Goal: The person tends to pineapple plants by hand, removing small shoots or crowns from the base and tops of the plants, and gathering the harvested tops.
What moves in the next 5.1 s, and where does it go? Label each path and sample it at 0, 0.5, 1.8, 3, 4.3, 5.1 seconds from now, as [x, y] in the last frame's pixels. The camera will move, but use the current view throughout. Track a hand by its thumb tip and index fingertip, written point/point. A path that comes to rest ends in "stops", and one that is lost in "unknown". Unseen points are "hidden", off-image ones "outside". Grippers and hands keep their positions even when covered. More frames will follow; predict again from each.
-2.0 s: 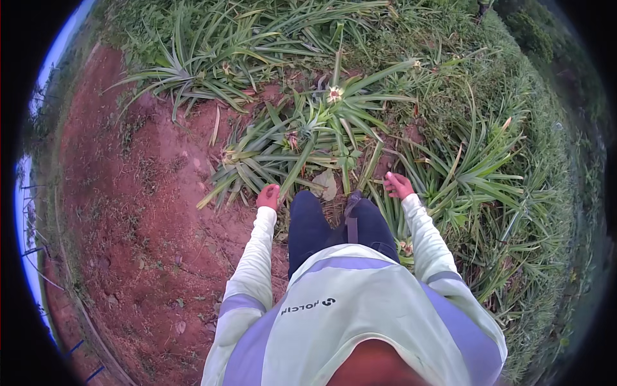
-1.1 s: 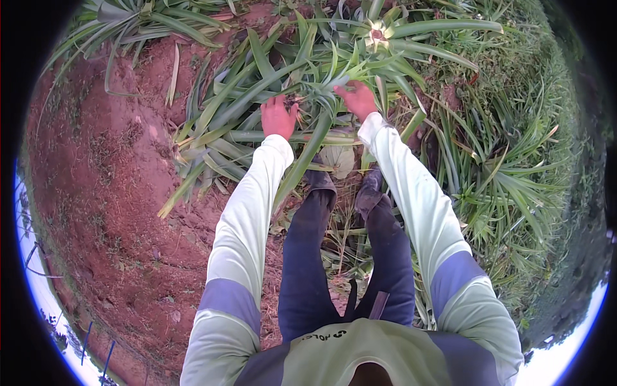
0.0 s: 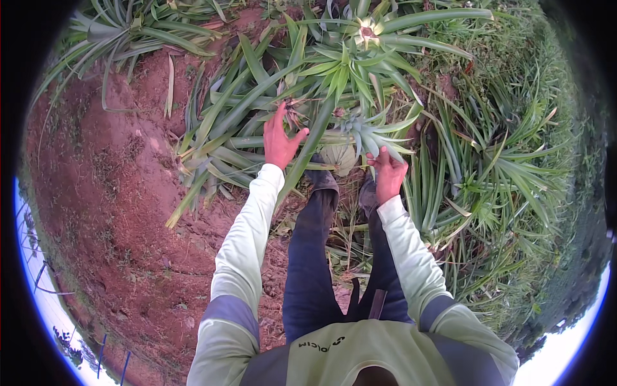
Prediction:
small grey-green pineapple shoot: [364, 130] [351, 184] [216, 289] [255, 252] stops
left hand: [305, 131]/[286, 104] [332, 220]/[324, 177] [228, 316]/[237, 317] [253, 314]/[259, 321] [442, 140]/[435, 123] [475, 138]/[472, 130]
right hand: [386, 147]/[378, 146] [383, 223]/[377, 216] [473, 219]/[471, 218] [477, 230]/[473, 230] [411, 265]/[403, 268] [411, 261]/[409, 266]

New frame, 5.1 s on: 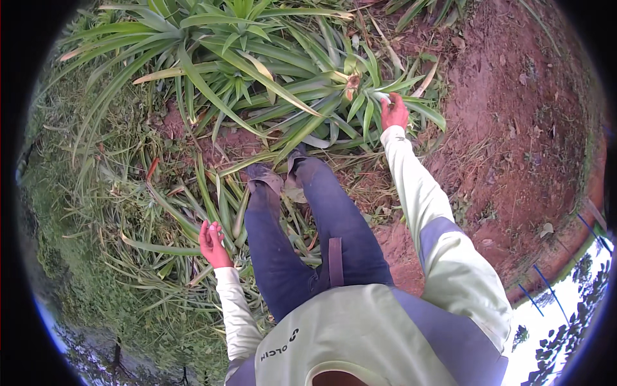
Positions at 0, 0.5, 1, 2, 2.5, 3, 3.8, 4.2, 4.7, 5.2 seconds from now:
green pineapple shoot: [376, 96] [373, 103] [354, 116] [451, 202] hidden hidden hidden [437, 199] stops
large leafy pineapple shoot: [242, 23] [242, 23] [242, 23] [242, 23] [242, 23] [244, 25] [354, 27] [486, 204] [456, 207] [456, 207]
small green pineapple shoot: [236, 89] [236, 89] [236, 89] [236, 89] [236, 89] [236, 89] [236, 89] [231, 90] [228, 98] [209, 136]
left hand: [212, 227]/[208, 220] [215, 221]/[210, 215] [220, 209]/[214, 204] [228, 189]/[220, 183] [209, 189]/[203, 184] [195, 189]/[191, 185] [237, 90]/[228, 91] [245, 94]/[239, 98] [246, 96]/[246, 101] [209, 146]/[211, 153]
right hand: [384, 100]/[393, 95] [379, 106]/[386, 105] [360, 122]/[365, 122] [450, 202]/[444, 207] [253, 24]/[268, 1] [244, 26]/[246, 21] [357, 21]/[359, 23] [487, 211]/[480, 209] [353, 175]/[350, 176] [333, 161]/[337, 154]

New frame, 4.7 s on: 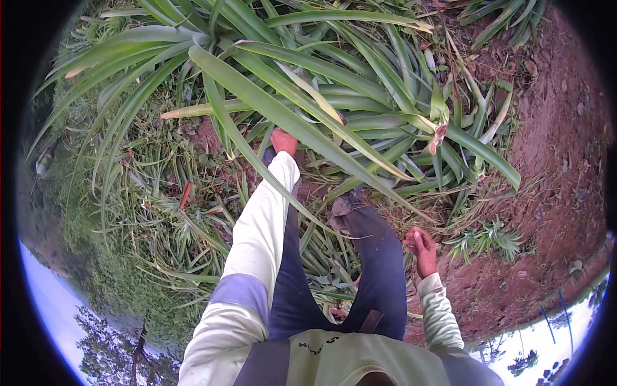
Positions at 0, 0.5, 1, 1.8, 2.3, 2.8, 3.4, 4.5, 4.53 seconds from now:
small green pineapple shoot: [273, 125] [251, 180] [416, 270] [535, 276] hidden hidden hidden hidden hidden
left hand: [296, 119]/[295, 124] [251, 184]/[254, 190] [394, 267]/[390, 260] unknown
right hand: [419, 232]/[414, 229] [404, 227]/[408, 215] [419, 240]/[414, 221] [528, 272]/[518, 264] [484, 271]/[490, 220] unknown

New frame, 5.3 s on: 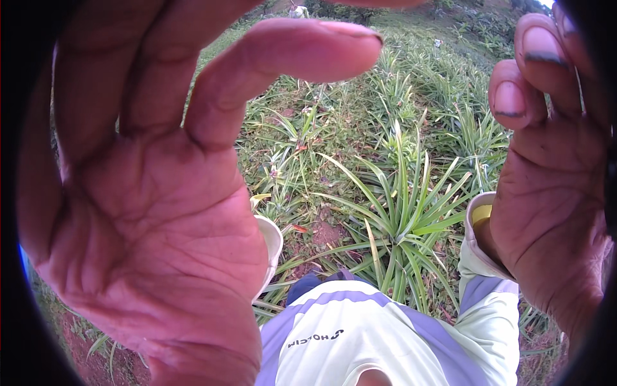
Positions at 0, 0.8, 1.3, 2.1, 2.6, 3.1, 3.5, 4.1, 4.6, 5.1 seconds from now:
silvery-green pineapple shoot: hidden hidden hidden [229, 317] [229, 317] [233, 324] [235, 321] [248, 317] [281, 316] outside
right hand: [533, 322]/[550, 120] [527, 307]/[538, 133] [391, 201]/[372, 149] [317, 223]/[322, 221] [300, 202]/[303, 200] [302, 205]/[305, 204] [303, 209]/[307, 208] [301, 218]/[304, 218] [303, 215]/[307, 214] [279, 216]/[282, 211]

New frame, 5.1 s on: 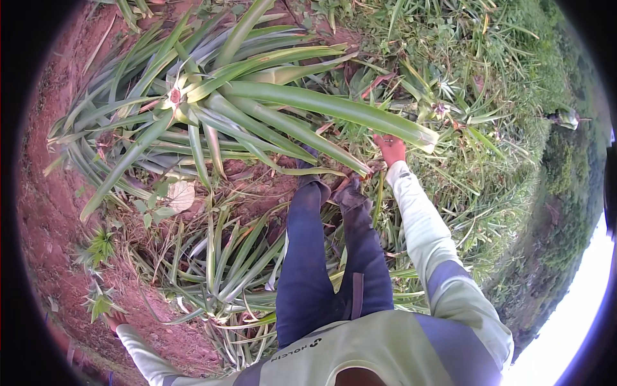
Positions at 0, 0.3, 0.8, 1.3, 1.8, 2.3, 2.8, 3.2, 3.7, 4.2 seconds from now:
silvery-green pineapple shoot: [100, 301] [108, 263] stops
left hand: [107, 304]/[113, 304] [145, 276]/[147, 276] [183, 255]/[184, 254] [244, 201]/[239, 189] [345, 120]/[339, 112] [346, 117]/[343, 109] [342, 118]/[342, 109] [340, 121]/[342, 112] [334, 127]/[334, 119] [332, 141]/[333, 135]
right hand: [379, 136]/[387, 136] [374, 125]/[378, 122] [368, 133]/[372, 131] [369, 136]/[374, 133] [366, 123]/[366, 118] [369, 119]/[378, 115] [367, 129]/[372, 126] [369, 134]/[370, 132] [369, 143]/[372, 135] [364, 152]/[367, 144]

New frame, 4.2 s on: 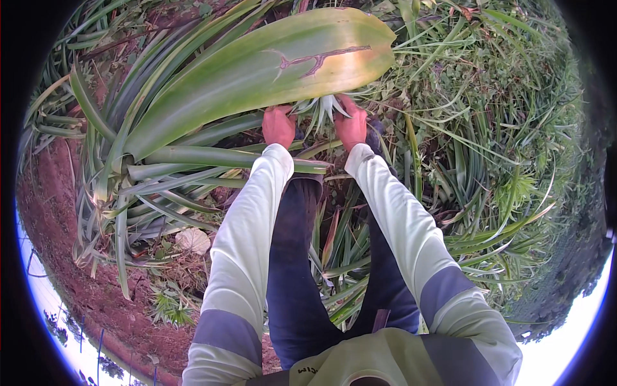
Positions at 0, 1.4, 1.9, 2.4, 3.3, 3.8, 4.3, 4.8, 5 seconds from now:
small green pineapple shoot: [301, 104] [334, 124] [353, 149] [411, 256] [165, 360] hidden hidden hidden hidden
small grey-green pineapple shoot: [328, 104] [364, 106] [461, 123] [579, 86] [155, 350] hidden hidden hidden hidden
left hand: [297, 115]/[294, 107] [323, 150]/[317, 144] [326, 198]/[325, 182] [338, 331]/[336, 314] [188, 344]/[188, 343] [285, 233]/[247, 219] [326, 229]/[295, 215] [322, 232]/[289, 216] [337, 225]/[305, 202]
right hand: [343, 107]/[340, 94] [384, 121]/[382, 118] [497, 155]/[493, 149] [597, 134]/[588, 116] [194, 261]/[202, 242] [436, 97]/[434, 96] [395, 34]/[399, 40] [418, 41]/[420, 37] [462, 60]/[472, 51]

